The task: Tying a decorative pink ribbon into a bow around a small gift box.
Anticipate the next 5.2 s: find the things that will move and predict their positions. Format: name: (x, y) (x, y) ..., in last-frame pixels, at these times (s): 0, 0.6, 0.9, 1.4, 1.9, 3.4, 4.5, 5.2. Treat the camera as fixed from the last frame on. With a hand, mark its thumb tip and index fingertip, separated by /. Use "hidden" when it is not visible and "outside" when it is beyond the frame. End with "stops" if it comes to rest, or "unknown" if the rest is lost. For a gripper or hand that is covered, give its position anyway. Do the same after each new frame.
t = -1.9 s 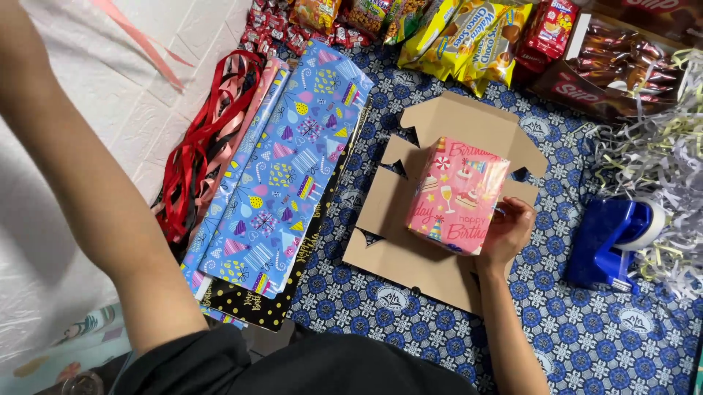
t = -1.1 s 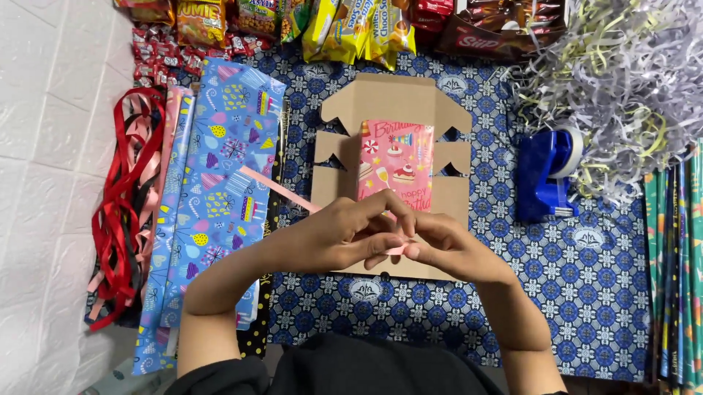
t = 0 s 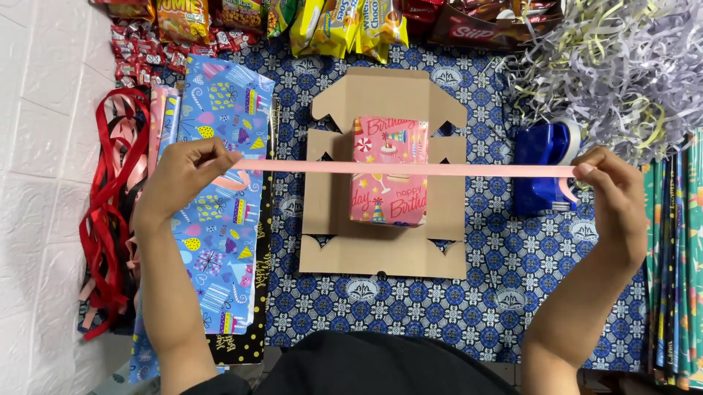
pink satin ribbon: (404, 169) (395, 187) (397, 188) (397, 158) (386, 156) (367, 159) (432, 160) (434, 174)
pink birthday-wrapped gift box: (389, 171) (389, 171) (389, 171) (389, 171) (389, 171) (426, 162) (386, 165) (386, 165)
left hand: (239, 154)/(217, 178) (168, 161)/(164, 182) (180, 164)/(168, 185) (215, 141)/(200, 168) (328, 169)/(328, 151) (335, 164)/(338, 156) (314, 187)/(304, 177) (254, 169)/(252, 182)
right hand: (580, 166)/(578, 178) (636, 196)/(643, 191) (644, 195)/(650, 196) (613, 168)/(599, 165) (451, 200)/(456, 171) (443, 225)/(455, 186) (474, 176)/(479, 173) (547, 179)/(536, 167)

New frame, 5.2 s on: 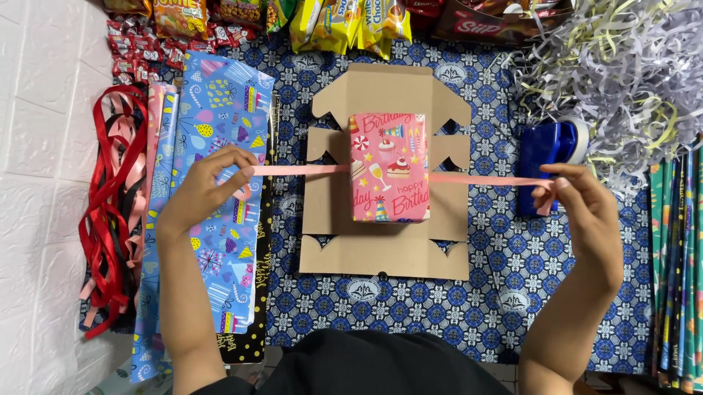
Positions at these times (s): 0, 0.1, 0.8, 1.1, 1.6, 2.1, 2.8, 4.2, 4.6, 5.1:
pink satin ribbon: (439, 177) (439, 177) (441, 172) (442, 171) (415, 110) (406, 123) (401, 130) (403, 145) (421, 134) (394, 146)
left hand: (253, 171)/(252, 184) (235, 166)/(240, 174) (188, 143)/(205, 152) (220, 123)/(253, 112) (374, 134)/(382, 106) (406, 133)/(416, 111) (390, 123)/(412, 126) (396, 137)/(414, 147) (390, 133)/(411, 139) (336, 142)/(355, 149)
right hand: (556, 182)/(544, 169) (578, 181)/(564, 167) (613, 147)/(586, 152) (587, 132)/(572, 129) (450, 160)/(440, 164) (409, 131)/(407, 135) (412, 134)/(410, 97) (422, 153)/(412, 137) (433, 143)/(431, 120) (502, 127)/(503, 123)

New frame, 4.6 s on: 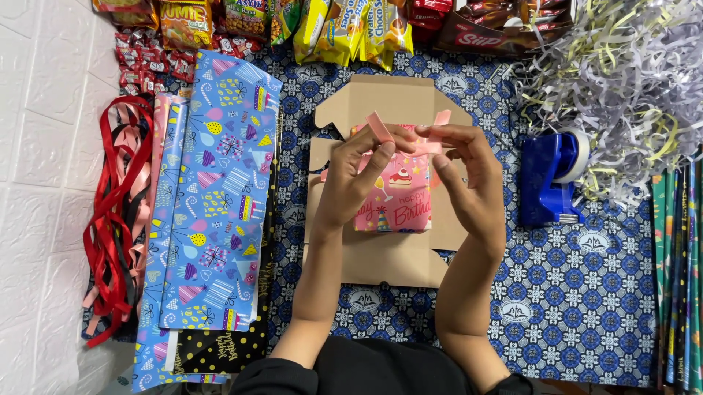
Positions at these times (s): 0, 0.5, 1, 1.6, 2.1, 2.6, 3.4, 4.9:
pink satin ribbon: (423, 145) (397, 156) (396, 170) (396, 175) stops
left hand: (393, 145)/(413, 150) (339, 153)/(358, 159) (300, 164)/(313, 172) (281, 163)/(297, 172) (276, 160)/(297, 166) (283, 146)/(266, 124) (370, 185)/(367, 172) (364, 179)/(356, 179)
right hand: (435, 154)/(433, 131) (504, 137)/(505, 134) (540, 149)/(537, 144) (538, 158)/(535, 155) (538, 159)/(534, 157) (537, 161)/(537, 149) (427, 191)/(423, 174) (426, 174)/(431, 173)

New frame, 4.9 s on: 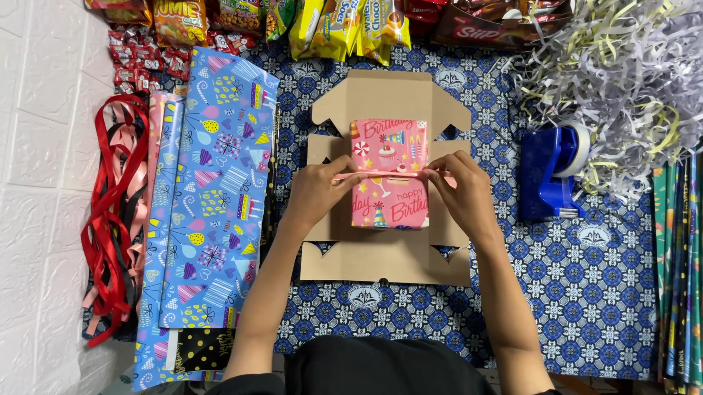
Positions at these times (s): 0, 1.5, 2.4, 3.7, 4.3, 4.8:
pink satin ribbon: (390, 174) (388, 192) (388, 197) (386, 193) (386, 194) (389, 199)
pink birthday-wrapped gift box: (390, 173) (387, 185) (387, 195) (386, 193) (387, 195) (394, 198)
left hand: (361, 177)/(353, 177) (364, 189)/(365, 195) (373, 191)/(370, 195) (370, 187)/(359, 190) (370, 194)/(360, 198) (378, 197)/(373, 196)
right hand: (424, 171)/(429, 170) (407, 198)/(409, 190) (404, 203)/(407, 199) (408, 196)/(410, 194) (417, 196)/(416, 194) (403, 197)/(412, 199)

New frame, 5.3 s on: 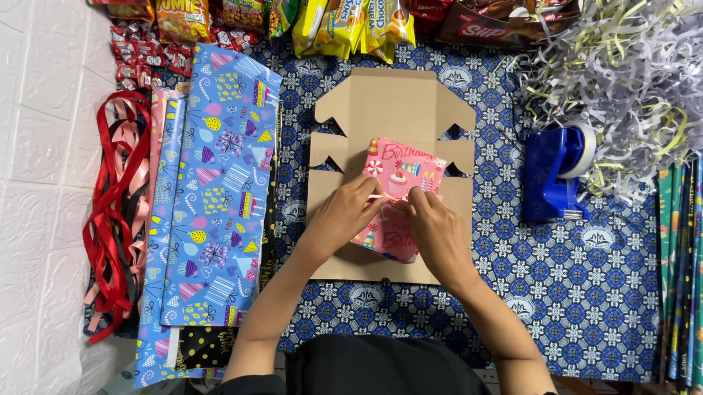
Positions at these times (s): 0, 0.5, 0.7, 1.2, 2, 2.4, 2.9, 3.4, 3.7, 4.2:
left hand: (385, 200)/(378, 201) (386, 200)/(373, 203) (383, 197)/(374, 200) (382, 196)/(374, 198) (389, 191)/(377, 193) (391, 192)/(388, 191) (390, 196)/(380, 202) (395, 182)/(378, 197) (379, 171)/(382, 185) (385, 184)/(391, 186)
right hand: (402, 204)/(411, 205) (402, 195)/(412, 195) (411, 195)/(415, 196) (413, 191)/(419, 192) (402, 200)/(404, 198) (400, 200)/(398, 198) (401, 196)/(402, 200) (401, 196)/(405, 197) (400, 194)/(403, 196) (407, 189)/(406, 195)

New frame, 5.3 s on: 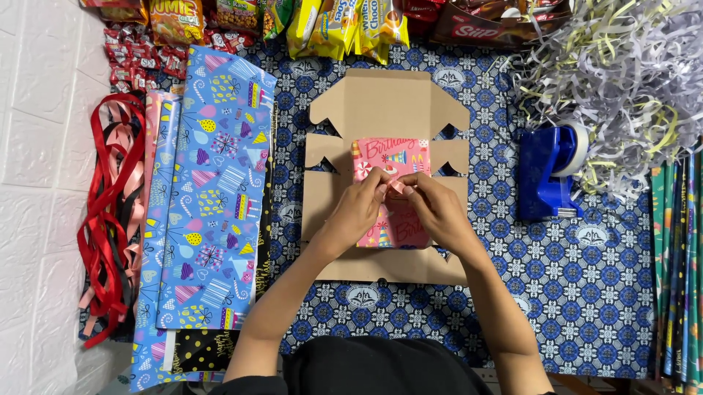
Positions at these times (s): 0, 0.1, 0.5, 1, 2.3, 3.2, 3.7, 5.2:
left hand: (385, 188)/(391, 187) (386, 187)/(392, 187) (386, 187)/(394, 186) (383, 193)/(392, 189) (395, 199)/(387, 189) (381, 184)/(381, 182) (383, 183)/(384, 181) (389, 189)/(390, 185)
right hand: (405, 185)/(392, 185) (404, 186)/(394, 186) (401, 190)/(394, 187) (401, 193)/(394, 190) (392, 196)/(393, 189) (387, 192)/(387, 187) (392, 195)/(388, 194) (398, 192)/(393, 184)

